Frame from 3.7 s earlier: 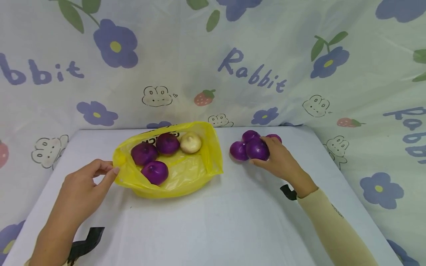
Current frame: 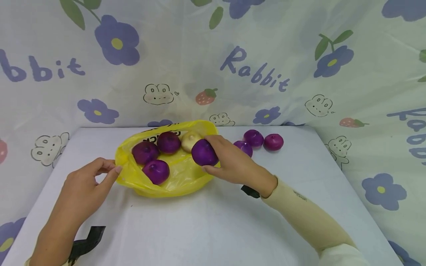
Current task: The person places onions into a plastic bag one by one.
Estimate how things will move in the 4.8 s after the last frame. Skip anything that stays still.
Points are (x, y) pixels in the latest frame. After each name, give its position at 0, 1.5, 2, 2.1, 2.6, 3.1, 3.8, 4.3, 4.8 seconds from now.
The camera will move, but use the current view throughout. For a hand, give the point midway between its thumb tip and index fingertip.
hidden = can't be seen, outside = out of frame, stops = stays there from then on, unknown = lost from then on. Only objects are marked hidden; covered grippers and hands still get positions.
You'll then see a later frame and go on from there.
purple onion: (205, 153) (181, 158) stops
right hand: (196, 153) (173, 159) (170, 160) (170, 160) (170, 161) (172, 161) (179, 157) (180, 162) (184, 172)

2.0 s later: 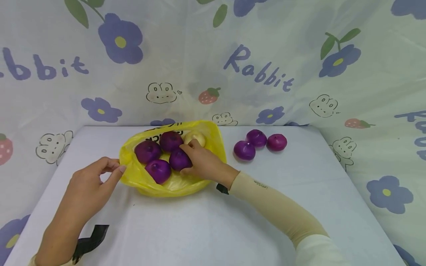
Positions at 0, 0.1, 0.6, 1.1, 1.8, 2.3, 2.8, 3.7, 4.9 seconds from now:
right hand: (172, 160) (172, 160) (172, 160) (174, 160) (182, 156) (183, 162) (186, 171) (207, 177) (236, 153)

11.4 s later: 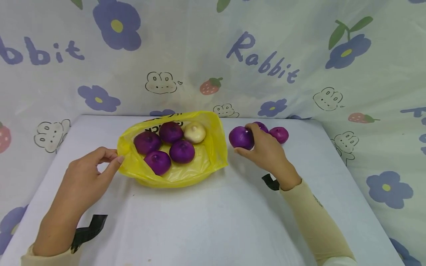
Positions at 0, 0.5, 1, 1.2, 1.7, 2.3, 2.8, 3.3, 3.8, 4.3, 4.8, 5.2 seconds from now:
purple onion: (242, 138) (229, 139) (213, 141) (207, 141) (201, 143) (195, 146) (202, 146) stops
right hand: (234, 140) (220, 140) (204, 142) (199, 143) (192, 144) (186, 146) (191, 148) stops

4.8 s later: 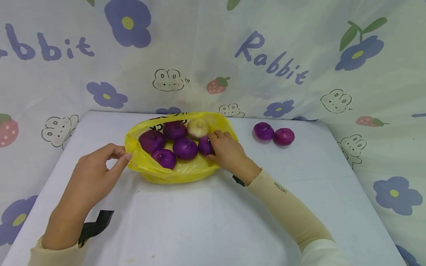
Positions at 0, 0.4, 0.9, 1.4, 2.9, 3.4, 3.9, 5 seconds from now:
right hand: (200, 147) (199, 147) (201, 149) (209, 150) (247, 146) (260, 142) (274, 135) (277, 133)

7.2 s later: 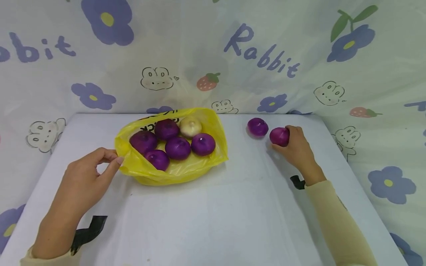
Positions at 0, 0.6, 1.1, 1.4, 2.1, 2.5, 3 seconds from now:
magenta onion: (280, 137) (274, 140) (262, 140) (254, 142) (228, 143) (207, 147) (196, 148)
right hand: (274, 137) (267, 140) (256, 141) (246, 143) (220, 144) (201, 149) (187, 150)

